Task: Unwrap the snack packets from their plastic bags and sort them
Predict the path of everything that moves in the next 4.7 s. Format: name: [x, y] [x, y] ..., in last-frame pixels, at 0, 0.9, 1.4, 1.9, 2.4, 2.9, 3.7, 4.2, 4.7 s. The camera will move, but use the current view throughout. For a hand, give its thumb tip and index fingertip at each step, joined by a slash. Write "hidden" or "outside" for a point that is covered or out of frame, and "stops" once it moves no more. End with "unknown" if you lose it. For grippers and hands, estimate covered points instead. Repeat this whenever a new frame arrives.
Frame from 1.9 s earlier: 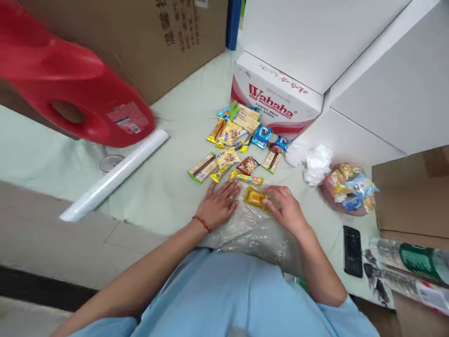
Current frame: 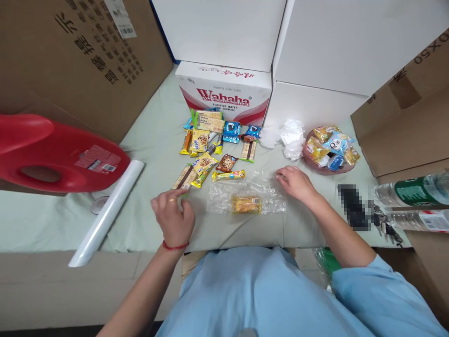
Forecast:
orange-yellow snack packet: [246, 204] [242, 205] [240, 204] [241, 203] [241, 201] [236, 201] [308, 173] [328, 146] [332, 144]
clear plastic wrap sheet: [246, 194] [244, 202] [242, 201] [247, 205] [255, 205] [237, 200] [309, 173] [329, 147] [333, 145]
left hand: [184, 199]/[189, 191] [226, 217]/[240, 207] [227, 216]/[237, 207] [225, 202]/[222, 203] [250, 220]/[256, 208] [245, 222]/[252, 214] [215, 221]/[216, 218] stops
right hand: [276, 177]/[275, 175] [251, 214]/[239, 207] [242, 214]/[235, 205] [244, 218]/[234, 211] [269, 213]/[262, 207] [247, 198]/[244, 199] [320, 177]/[316, 165] [338, 153]/[336, 143] [333, 156]/[331, 146]

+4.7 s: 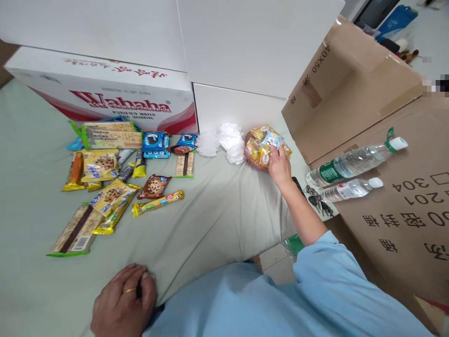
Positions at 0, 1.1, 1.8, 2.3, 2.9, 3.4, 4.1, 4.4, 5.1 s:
pink bowl of wrapped snacks: [265, 147] [268, 149] [287, 134] [286, 122] stops
clear plastic wrap sheet: hidden hidden hidden hidden hidden [226, 147] [177, 209] [181, 204] [182, 207]
left hand: [144, 275]/[147, 271] [144, 277]/[144, 273] [145, 276]/[145, 272] [147, 276]/[146, 273] [145, 277]/[147, 272] [143, 282]/[147, 274] [173, 218]/[168, 211] [160, 212]/[161, 213] [159, 227]/[168, 223]
right hand: [271, 156]/[269, 146] [263, 169]/[264, 167] [280, 148]/[281, 147] [276, 133]/[276, 130] [259, 145]/[257, 142] [210, 133]/[210, 133] [187, 212]/[193, 207] [208, 195]/[211, 194] [219, 192]/[215, 186]

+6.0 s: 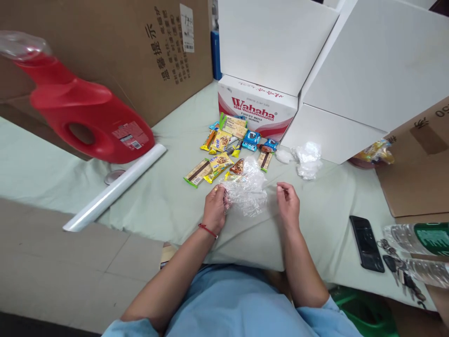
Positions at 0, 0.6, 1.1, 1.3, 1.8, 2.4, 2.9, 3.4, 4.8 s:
clear plastic wrap sheet: [248, 194] [240, 206] [227, 218] [224, 220] [223, 214] [221, 213] [226, 235] [232, 227] [221, 225]
left hand: [227, 183]/[225, 192] [227, 197]/[221, 196] [195, 205]/[187, 210] [199, 205]/[194, 206] [186, 203]/[199, 191] [216, 216]/[220, 217] [205, 208]/[200, 206] [214, 238]/[226, 224] [212, 210]/[220, 195]
right hand: [275, 190]/[274, 187] [278, 204]/[278, 206] [279, 211]/[284, 210] [271, 225]/[280, 209] [239, 206]/[240, 209] [252, 207]/[256, 210] [263, 212]/[268, 217] [259, 213]/[261, 217] [253, 218]/[245, 211]

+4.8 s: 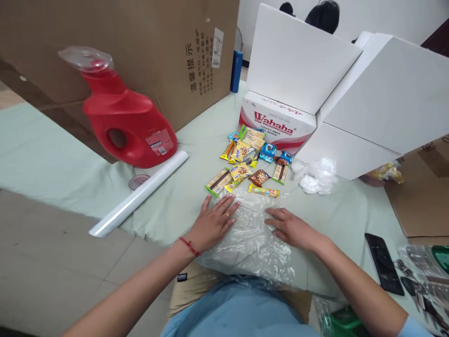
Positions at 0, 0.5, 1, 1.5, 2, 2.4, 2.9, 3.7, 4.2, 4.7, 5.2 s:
clear plastic wrap sheet: [250, 237] [245, 238] [245, 238] [245, 238] [245, 238] [245, 238] [245, 238] [245, 238] [245, 238] [251, 242] [261, 244]
yellow cookie packet: [240, 171] [238, 171] [259, 174] [273, 171] [267, 226] [294, 220] [237, 224] [247, 228] [251, 224] [250, 229] [250, 229]
brown cookie packet: [259, 177] [256, 178] [254, 180] [266, 174] [260, 226] [283, 220] [232, 223] [240, 229] [241, 230] [239, 227] hidden
left hand: [234, 220]/[241, 205] [230, 222]/[238, 205] [230, 221]/[237, 205] [230, 221]/[238, 205] [230, 220]/[237, 205] [228, 216]/[235, 200] [221, 223]/[226, 208] [212, 224]/[220, 211] [212, 225]/[219, 212] [202, 268]/[225, 257] [224, 274]/[246, 271]
right hand: [276, 231]/[266, 222] [245, 179]/[237, 167] [263, 181]/[253, 171] [272, 181]/[269, 173] [272, 236]/[266, 225] [294, 231]/[289, 217] [245, 229]/[240, 220] [252, 238]/[245, 222] [251, 235]/[248, 213] [272, 277]/[265, 266] [275, 277]/[266, 275]

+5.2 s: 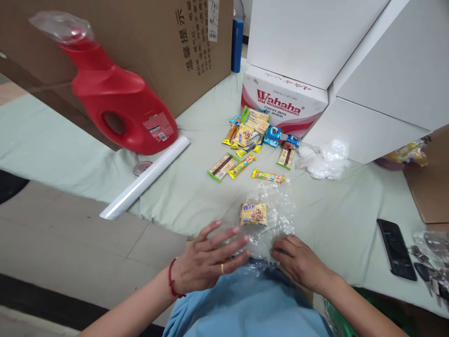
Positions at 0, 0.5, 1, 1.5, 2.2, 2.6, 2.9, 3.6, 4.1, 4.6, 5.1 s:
clear plastic wrap sheet: [265, 227] [261, 225] [254, 218] [241, 218] [250, 214] [251, 217] [250, 218] [254, 215] [255, 219] [244, 212] [253, 212]
left hand: [228, 255]/[249, 252] [216, 234]/[240, 218] [226, 221]/[229, 205] [232, 233]/[238, 223] [224, 218]/[226, 224] [224, 216]/[230, 213] [224, 216]/[230, 212] [225, 215]/[229, 215] [224, 213]/[227, 216] [210, 219]/[207, 216] [252, 219]/[259, 208]
right hand: [279, 258]/[270, 257] [288, 254]/[275, 252] [289, 223]/[279, 223] [287, 235]/[278, 239] [266, 197]/[264, 201] [256, 208]/[252, 205] [258, 204]/[254, 206] [263, 206]/[263, 209] [261, 216]/[260, 210] [255, 199]/[255, 202] [262, 190]/[257, 189]

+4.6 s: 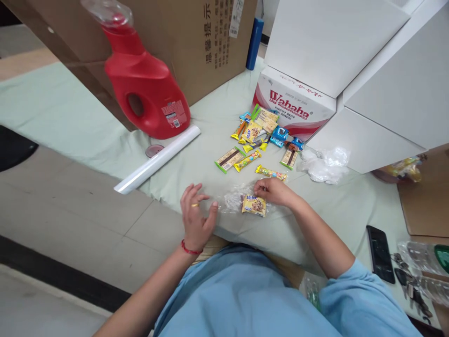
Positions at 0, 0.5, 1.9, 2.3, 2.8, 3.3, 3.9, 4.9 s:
clear plastic wrap sheet: [247, 201] [258, 201] [258, 196] [250, 201] [252, 200] [247, 202] stops
yellow cookie packet: [254, 205] [257, 204] [256, 203] [246, 200] [250, 203] [245, 201] stops
left hand: [215, 204]/[213, 201] [252, 209]/[260, 200] [248, 209]/[255, 200] [249, 206]/[249, 206] [228, 189]/[228, 180] [228, 199]/[224, 207] [223, 172]/[226, 177] [237, 198]/[238, 171]
right hand: [257, 193]/[256, 195] [264, 184]/[259, 183] [251, 172]/[253, 181] [251, 201]/[246, 194] [251, 211]/[240, 202] [249, 208]/[245, 193] stops

